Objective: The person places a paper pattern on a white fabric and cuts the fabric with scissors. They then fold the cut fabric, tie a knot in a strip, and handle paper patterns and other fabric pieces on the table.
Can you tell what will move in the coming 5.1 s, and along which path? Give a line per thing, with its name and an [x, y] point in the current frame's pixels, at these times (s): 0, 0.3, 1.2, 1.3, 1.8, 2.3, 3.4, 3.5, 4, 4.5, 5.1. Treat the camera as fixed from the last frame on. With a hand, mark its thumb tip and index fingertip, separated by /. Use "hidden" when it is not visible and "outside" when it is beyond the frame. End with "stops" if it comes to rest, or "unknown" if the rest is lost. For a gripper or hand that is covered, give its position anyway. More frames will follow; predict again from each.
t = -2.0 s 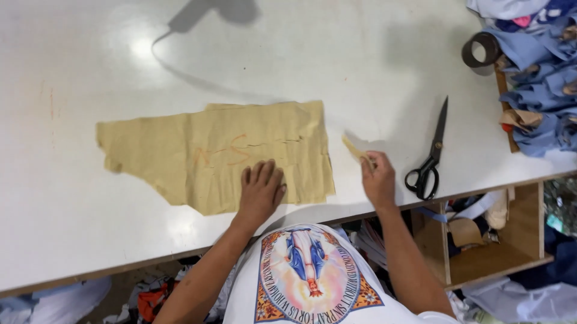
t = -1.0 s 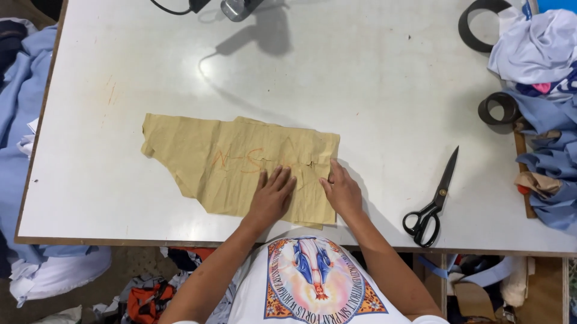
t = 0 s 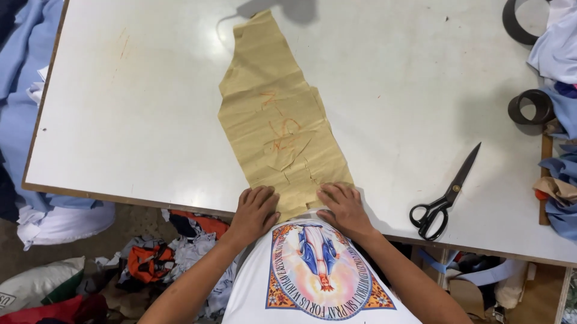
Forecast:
large tan paper pattern: [278, 126] [288, 127] [286, 114] [286, 114] [297, 107] [294, 106] [288, 117] [286, 117] [283, 111] [278, 117] [275, 126]
small tan paper piece: [288, 151] [291, 156] [280, 149] [282, 150] [274, 137] [267, 138] hidden hidden hidden hidden hidden
left hand: [279, 215]/[278, 197] [277, 213]/[276, 199] [258, 184]/[261, 180] [261, 179]/[262, 175] [252, 159]/[253, 152] [250, 181]/[258, 170] [252, 166]/[254, 159] [250, 166]/[252, 159] [248, 171]/[256, 162] [253, 174]/[258, 162] [250, 175]/[256, 165]
right hand: [317, 213]/[316, 195] [317, 210]/[315, 202] [296, 183]/[293, 179] [297, 176]/[298, 163] [271, 185]/[267, 176] [270, 181]/[268, 175] [275, 182]/[276, 169] [275, 182]/[274, 170] [277, 166]/[274, 163] [274, 168]/[271, 166] [271, 171]/[267, 165]

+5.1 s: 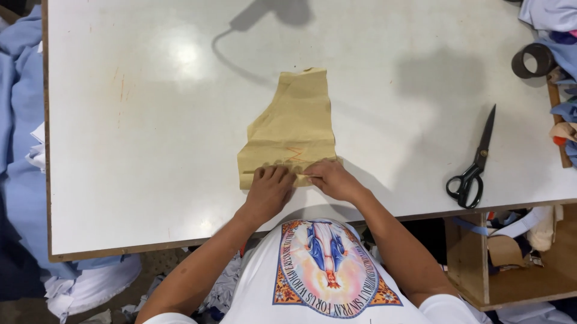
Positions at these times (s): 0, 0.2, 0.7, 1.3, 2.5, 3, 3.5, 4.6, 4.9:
large tan paper pattern: [291, 133] [286, 137] [282, 141] [284, 153] [272, 156] [269, 159] [263, 155] [406, 179] [428, 186]
left hand: [290, 188]/[293, 176] [285, 186]/[289, 178] [286, 185]/[291, 174] [285, 190]/[291, 180] [282, 185]/[285, 174] [279, 183]/[282, 173] [266, 172]/[269, 159] [388, 172]/[382, 150] [417, 205]/[411, 189]
right hand: [309, 179]/[303, 174] [305, 193]/[299, 179] [303, 185]/[298, 171] [302, 185]/[294, 177] [293, 173]/[292, 169] [293, 173]/[291, 167] [297, 168]/[297, 157] [409, 182]/[406, 175] [434, 187]/[431, 181]

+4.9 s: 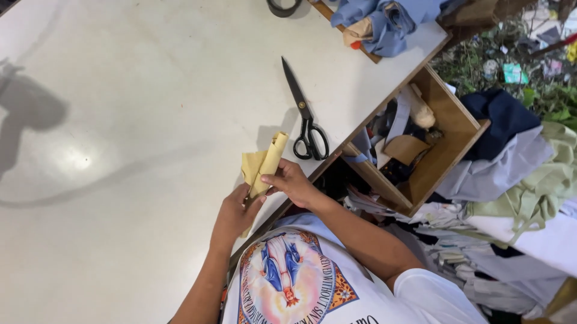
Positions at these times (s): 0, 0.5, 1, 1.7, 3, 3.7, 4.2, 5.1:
large tan paper pattern: [261, 176] [222, 203] [209, 233] [273, 275] hidden hidden hidden hidden
white and navy jersey with pink print: outside outside outside outside outside outside outside [167, 167]
left hand: [265, 198]/[257, 185] [218, 216]/[219, 223] [210, 244]/[211, 246] [260, 292]/[263, 280] [130, 130]/[123, 121] [138, 116]/[128, 109] [138, 122]/[126, 116] [61, 212]/[80, 190]
right hand: [260, 178]/[260, 170] [299, 190]/[299, 189] [267, 226]/[269, 221] [300, 257]/[299, 253] [277, 216]/[280, 215] outside outside [222, 187]/[209, 174]

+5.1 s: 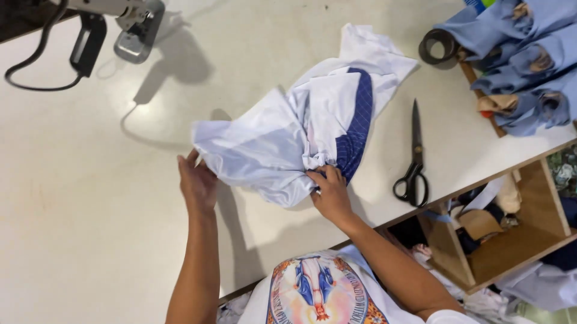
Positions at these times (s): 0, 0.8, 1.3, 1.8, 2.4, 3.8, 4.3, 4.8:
black tailor's scissors: [417, 157] [417, 157] [417, 157] [417, 157] [417, 157] [417, 157] [364, 176] [311, 50]
white and navy jersey with pink print: [266, 153] [258, 207] [283, 197] [301, 182] [371, 95] [396, 40] stops
white jersey with navy pinstripe panels: [347, 117] [198, 218] [174, 189] [168, 202] [172, 231] [148, 246] stops
left hand: [180, 160]/[199, 146] [145, 220]/[151, 222] [128, 257]/[115, 250] [205, 264]/[197, 254] [107, 263]/[72, 269] [198, 241]/[184, 228] stops
right hand: [312, 192]/[308, 175] [335, 204]/[337, 199] [406, 154]/[399, 149] [251, 187]/[245, 173] [402, 109]/[406, 104] [384, 140]/[404, 119] [364, 184]/[356, 170] [305, 52]/[295, 43]

